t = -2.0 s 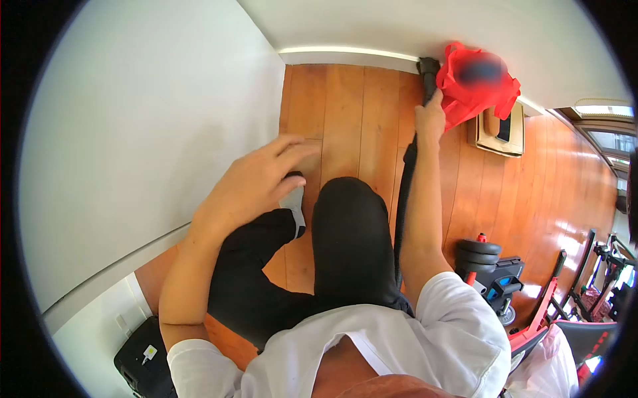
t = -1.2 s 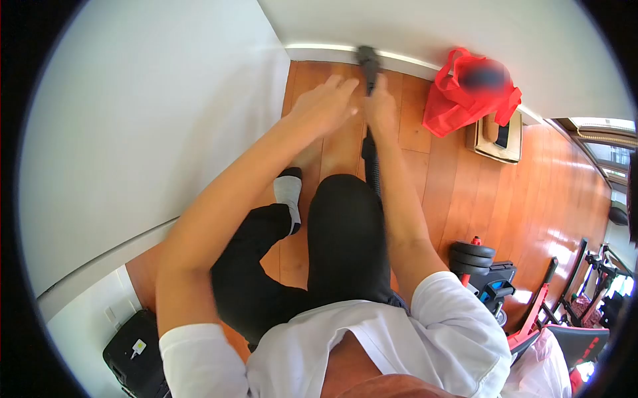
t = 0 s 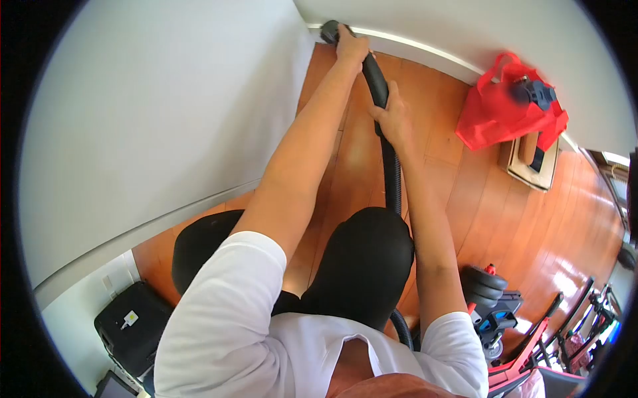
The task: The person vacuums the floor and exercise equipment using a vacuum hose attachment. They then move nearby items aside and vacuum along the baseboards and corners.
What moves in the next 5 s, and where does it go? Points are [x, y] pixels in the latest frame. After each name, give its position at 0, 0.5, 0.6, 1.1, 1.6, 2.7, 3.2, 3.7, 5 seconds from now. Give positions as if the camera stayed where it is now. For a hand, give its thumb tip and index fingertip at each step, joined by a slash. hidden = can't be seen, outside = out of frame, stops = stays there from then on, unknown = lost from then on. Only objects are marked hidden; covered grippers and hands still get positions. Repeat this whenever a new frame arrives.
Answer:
black vacuum hose with brush attachment: [376, 80] [431, 114] [397, 109] [457, 160] [354, 105] [375, 127] [388, 146] [403, 149] [371, 126]
left hand: [369, 43]/[337, 26] [431, 73]/[399, 45] [389, 68]/[354, 50] [467, 135]/[452, 96] [355, 77]/[324, 58] [382, 104]/[357, 71] [398, 125]/[377, 86] [414, 131]/[401, 91] [215, 231]/[192, 207]
right hand: [374, 108]/[385, 89] [420, 143]/[432, 125] [395, 138]/[406, 115] [442, 168]/[455, 160] [350, 127]/[361, 111] [362, 144]/[377, 135] [371, 161]/[388, 154] [385, 162]/[399, 157] [365, 115]/[374, 89]

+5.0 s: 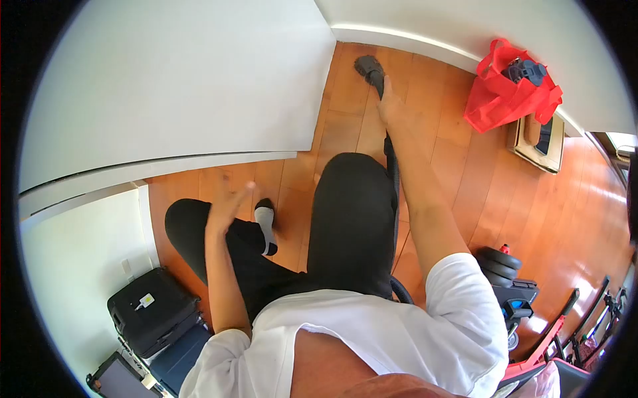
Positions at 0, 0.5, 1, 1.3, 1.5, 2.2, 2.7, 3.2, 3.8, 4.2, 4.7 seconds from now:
black vacuum hose with brush attachment: [387, 107] [375, 150] [359, 132] [414, 153] [439, 137] [444, 173] [411, 200] [393, 283] [448, 244] [507, 215] [508, 199]
left hand: [249, 186]/[229, 167] [199, 141]/[173, 135] [200, 139]/[179, 132] [200, 142]/[180, 134] [199, 141]/[182, 133] [199, 142]/[197, 141] [196, 173]/[185, 145] [200, 189]/[161, 149] [265, 286]/[273, 247] [326, 257]/[335, 225] [352, 261]/[367, 233]
right hand: [381, 98]/[388, 76] [373, 174]/[385, 164] [361, 145]/[368, 138] [411, 176]/[422, 166] [433, 160]/[442, 153] [434, 197]/[445, 190] [393, 207]/[408, 212] [373, 288]/[391, 292] [433, 247]/[443, 253] [494, 217]/[501, 223] [494, 204]/[503, 208]

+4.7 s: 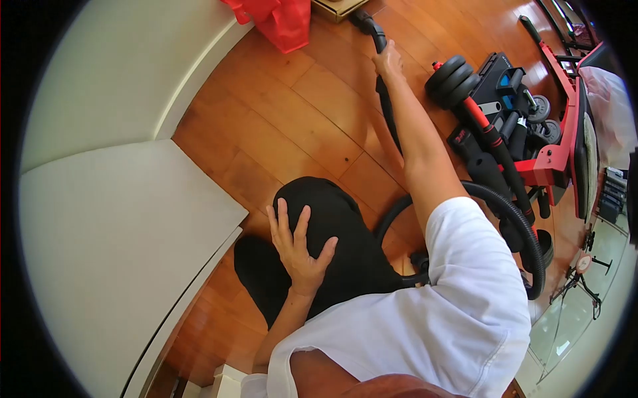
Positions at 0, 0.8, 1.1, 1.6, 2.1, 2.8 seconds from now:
black vacuum hose with brush attachment: [380, 41] [424, 128] [386, 155] [408, 258] [371, 251] [370, 201]
left hand: [333, 237]/[306, 208] [320, 294]/[295, 274] [265, 309]/[249, 292] [226, 319]/[197, 300] [233, 317]/[204, 295] [290, 348]/[298, 339]
right hand: [378, 57]/[387, 50] [416, 146]/[431, 136] [381, 175]/[392, 159] [412, 277]/[417, 265] [369, 268]/[378, 255] [364, 216]/[373, 206]

